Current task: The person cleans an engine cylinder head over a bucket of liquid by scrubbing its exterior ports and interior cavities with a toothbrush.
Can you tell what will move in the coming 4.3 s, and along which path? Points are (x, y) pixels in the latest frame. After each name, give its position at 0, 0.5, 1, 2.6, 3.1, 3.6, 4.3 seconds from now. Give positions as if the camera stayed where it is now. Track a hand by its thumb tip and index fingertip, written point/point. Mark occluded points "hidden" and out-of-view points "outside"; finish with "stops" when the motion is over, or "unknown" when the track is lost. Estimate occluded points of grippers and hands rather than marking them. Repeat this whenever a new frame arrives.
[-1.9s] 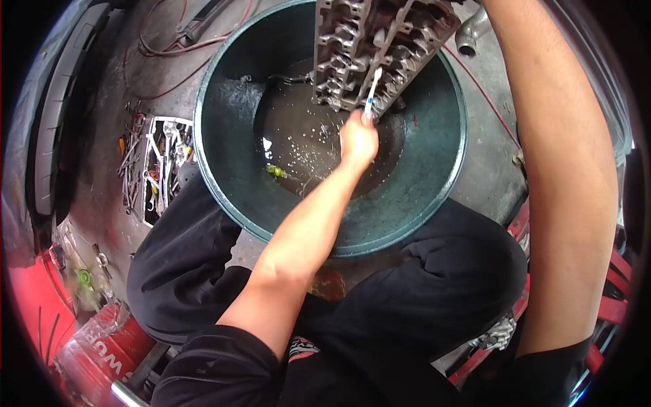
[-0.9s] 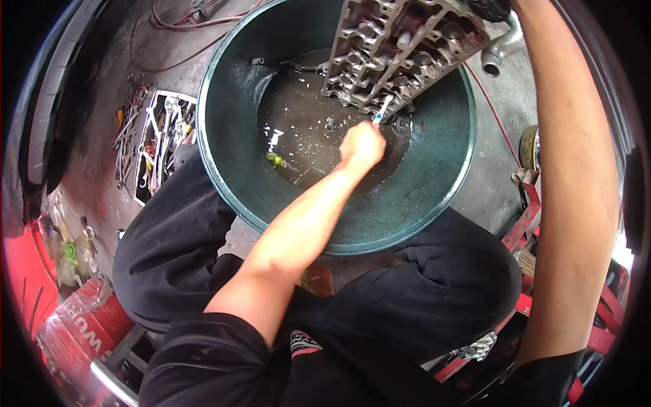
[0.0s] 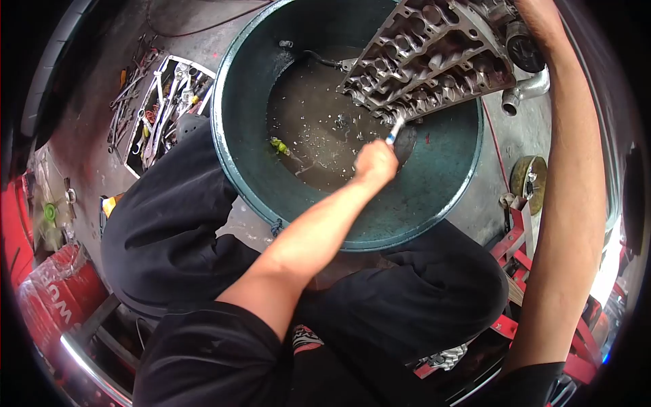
white and blue toothbrush: (394, 133) (361, 141) (410, 128) hidden hidden (351, 137) (419, 122)
metal engine cylinder head: (432, 61) (436, 65) (430, 56) hidden hidden (442, 74) (428, 61)
left hand: (391, 146)/(385, 152) (362, 153)/(354, 159) (414, 134)/(411, 143) unknown

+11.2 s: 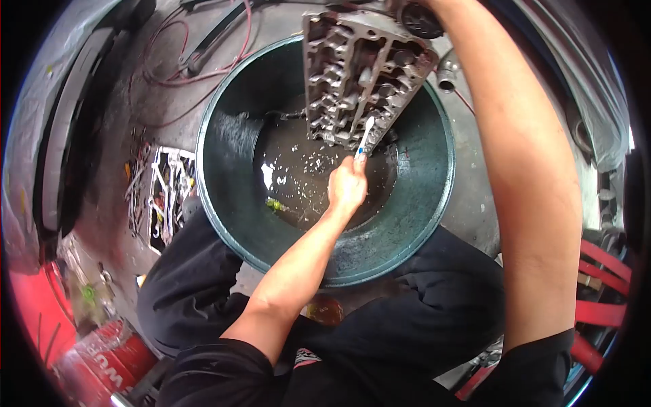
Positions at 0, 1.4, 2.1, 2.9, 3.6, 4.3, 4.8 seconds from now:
white and blue toothbrush: hidden (376, 114) (404, 120) (277, 125) (385, 111) (399, 118) (360, 109)

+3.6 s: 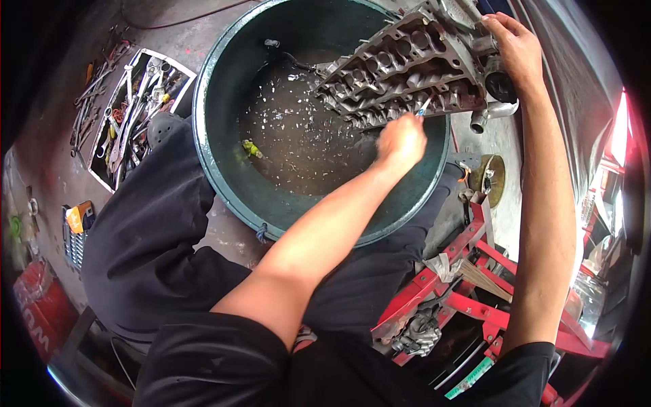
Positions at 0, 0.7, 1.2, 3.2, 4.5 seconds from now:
white and blue toothbrush: (421, 111) (430, 122) (410, 101) (423, 98) (449, 131)
metal engine cylinder head: (409, 73) (408, 69) (415, 68) (443, 84) (402, 70)
left hand: (422, 126)/(413, 139) (429, 137)/(420, 155) (403, 111)/(388, 116) (424, 107)/(406, 107) (451, 134)/(459, 154)
right hand: (487, 20)/(489, 17) (488, 17)/(490, 16) (488, 17)/(489, 17) (507, 33)/(499, 32) (490, 21)/(493, 20)

